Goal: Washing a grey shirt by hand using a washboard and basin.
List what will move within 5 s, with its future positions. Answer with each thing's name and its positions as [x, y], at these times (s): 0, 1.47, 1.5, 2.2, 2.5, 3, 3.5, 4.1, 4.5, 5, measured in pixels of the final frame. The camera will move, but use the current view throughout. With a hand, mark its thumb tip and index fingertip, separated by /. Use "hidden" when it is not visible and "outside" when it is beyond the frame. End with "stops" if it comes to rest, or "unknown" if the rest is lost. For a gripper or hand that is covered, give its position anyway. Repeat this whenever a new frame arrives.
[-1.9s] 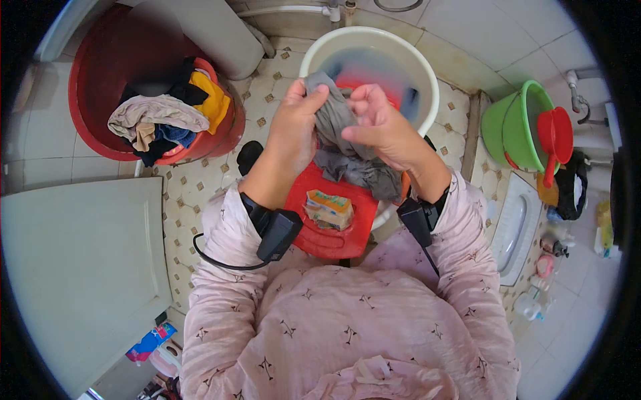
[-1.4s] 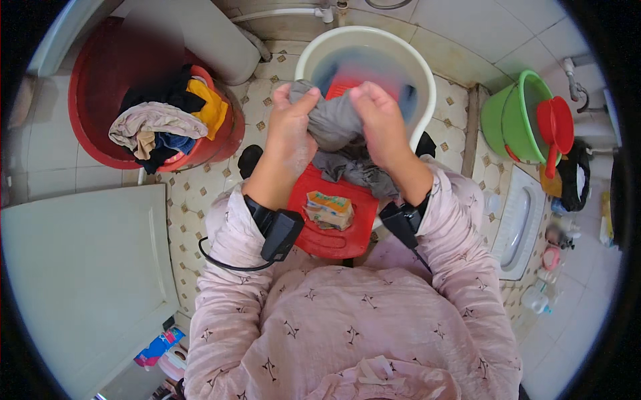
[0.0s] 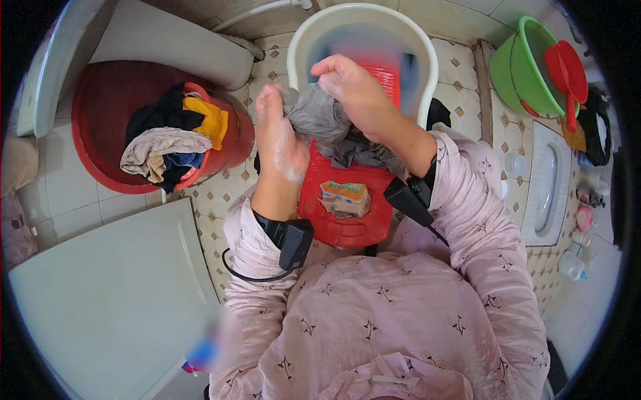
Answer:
grey shirt: [324, 122] [320, 116] [315, 116] [313, 86] [356, 118] [336, 122] [348, 123] [327, 113] [363, 105] [360, 113]
left hand: [263, 87]/[289, 82] [263, 89]/[279, 80] [250, 87]/[272, 78] [290, 76]/[323, 76] [283, 88]/[306, 91] [305, 83]/[333, 81] [302, 80]/[326, 76] [308, 78]/[326, 82] [326, 71]/[355, 77] [338, 98]/[335, 80]
right hand: [323, 79]/[319, 76] [332, 112]/[330, 93] [338, 114]/[336, 96] [314, 92]/[324, 84] [304, 114]/[313, 106] [328, 93]/[338, 89] [324, 80]/[325, 77] [332, 108]/[335, 95] [355, 67]/[348, 66] [399, 82]/[390, 65]

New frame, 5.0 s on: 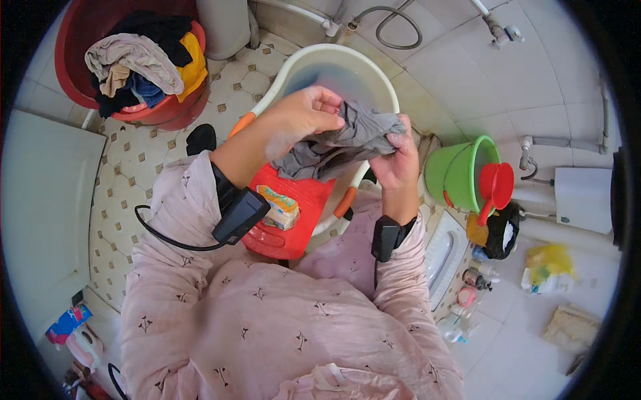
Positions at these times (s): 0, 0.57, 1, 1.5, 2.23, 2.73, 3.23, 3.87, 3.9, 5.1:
grey shirt: [346, 142] [341, 124] [335, 130] [293, 131] [289, 141] [328, 147] [323, 118] [334, 118] [339, 118] [319, 139]
left hand: [338, 121]/[339, 107] [335, 91]/[346, 74] [327, 101]/[340, 83] [338, 102]/[351, 114] [340, 112]/[351, 125] [345, 127]/[339, 119] [294, 55]/[317, 65] [330, 82]/[339, 94] [330, 81]/[339, 94] [295, 83]/[308, 93]
right hand: [391, 136]/[391, 122] [391, 121]/[379, 96] [378, 113]/[376, 104] [348, 105]/[351, 109] [355, 108]/[355, 111] [367, 107]/[359, 102] [371, 111]/[367, 94] [340, 115]/[341, 114] [341, 113]/[342, 113] [337, 117]/[334, 108]

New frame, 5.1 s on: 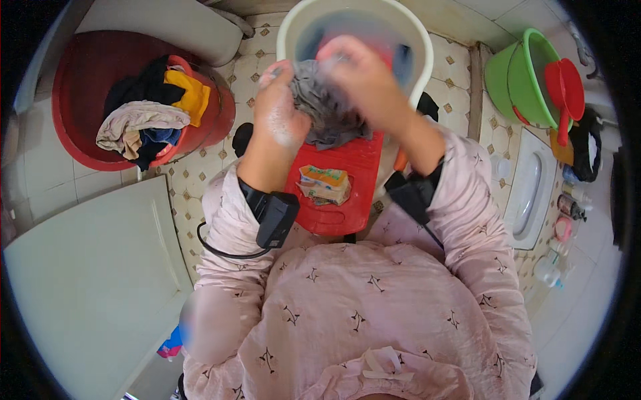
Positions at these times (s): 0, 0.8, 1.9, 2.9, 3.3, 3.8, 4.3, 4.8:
grey shirt: [322, 105] [332, 115] [308, 90] [354, 99] [292, 90] [340, 106] [319, 106] [301, 103]
left hand: [270, 62]/[290, 63] [301, 64]/[334, 61] [200, 61]/[227, 50] [274, 57]/[293, 64] [273, 55]/[296, 64] [298, 52]/[321, 64] [264, 51]/[275, 73] [286, 49]/[299, 56]
right hand: [321, 76]/[316, 67] [326, 45]/[334, 49] [326, 71]/[332, 67] [285, 95]/[299, 94] [299, 83]/[305, 81] [323, 56]/[327, 61] [329, 59]/[328, 62] [307, 88]/[315, 79]

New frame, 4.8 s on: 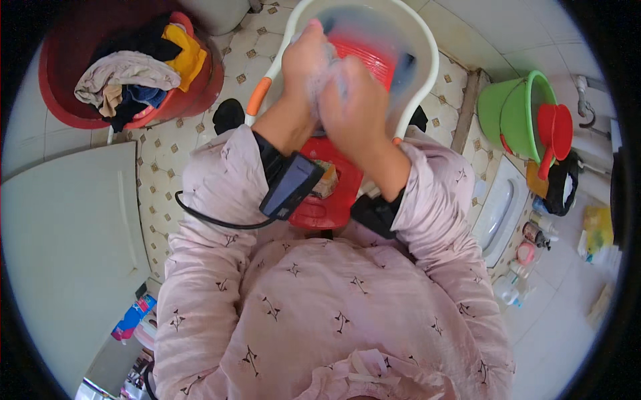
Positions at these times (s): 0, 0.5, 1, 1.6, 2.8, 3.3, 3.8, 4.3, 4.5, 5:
grey shirt: [322, 85] [369, 92] [381, 80] [310, 96] [353, 111] [339, 98] [342, 98] [338, 109] [329, 132] [328, 103]
left hand: [324, 27]/[334, 39] [341, 36]/[345, 58] [384, 105]/[371, 59] [375, 75]/[361, 68] [335, 97]/[326, 71] [326, 145]/[338, 123] [344, 101]/[348, 90] [333, 115]/[336, 106] [314, 154]/[320, 140] [328, 129]/[330, 121]
right hand: [335, 71]/[344, 65] [421, 33]/[398, 43] [432, 36]/[418, 26] [378, 66]/[377, 65] [380, 91]/[384, 84] [334, 136]/[347, 109] [344, 104]/[354, 95] [334, 127]/[351, 88] [325, 149]/[342, 116] [323, 122]/[341, 104]

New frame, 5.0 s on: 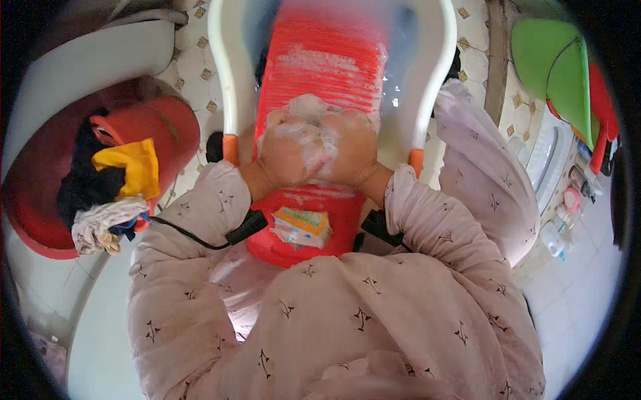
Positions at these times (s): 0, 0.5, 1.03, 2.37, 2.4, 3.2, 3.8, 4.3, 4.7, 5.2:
grey shirt: [311, 128] [319, 99] [310, 171] [311, 123] [310, 126] [323, 218] [307, 250] [298, 196] [274, 173] [320, 213]
left hand: [322, 163]/[322, 149] [319, 91]/[318, 81] [317, 197]/[304, 177] [271, 146]/[261, 133] [264, 144]/[255, 134] [282, 262]/[274, 162] [311, 279]/[320, 225] [209, 192]/[220, 159] [140, 180]/[172, 158] [200, 140]/[238, 123]
right hand: [313, 158]/[327, 125] [309, 111]/[327, 79] [313, 201]/[308, 149] [346, 137]/[356, 116] [350, 137]/[360, 116] [294, 247]/[275, 199] [341, 206]/[337, 190] [357, 168]/[389, 135] [384, 138]/[376, 98] [231, 157]/[258, 151]

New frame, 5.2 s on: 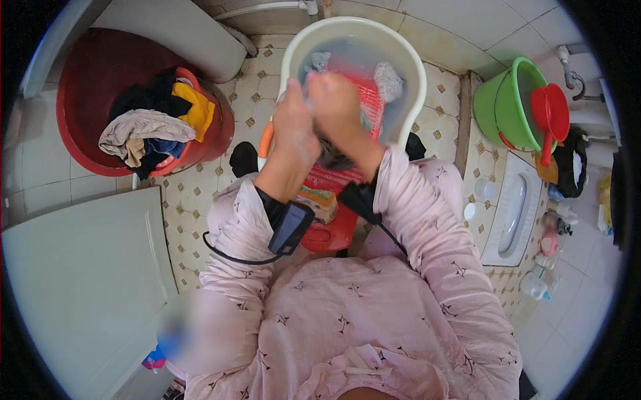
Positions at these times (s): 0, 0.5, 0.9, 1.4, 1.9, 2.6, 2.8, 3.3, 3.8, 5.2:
grey shirt: [330, 150] [322, 164] [327, 130] [316, 120] [331, 135] [332, 105] [328, 105] [328, 102] [323, 103] [323, 117]
left hand: [284, 81]/[303, 84] [288, 84]/[305, 91] [297, 87]/[313, 93] [290, 85]/[310, 91] [298, 91]/[314, 100] [301, 86]/[288, 77] [292, 84]/[287, 76] [310, 94]/[326, 94] [307, 87]/[323, 85] [308, 90]/[323, 93]
right hand: [301, 86]/[310, 96] [303, 103]/[311, 112] [325, 78]/[327, 90] [300, 119]/[310, 109] [332, 91]/[340, 83] [396, 77]/[399, 63] [381, 50]/[366, 44] [328, 103]/[328, 77] [331, 109]/[337, 94] [323, 142]/[323, 127]

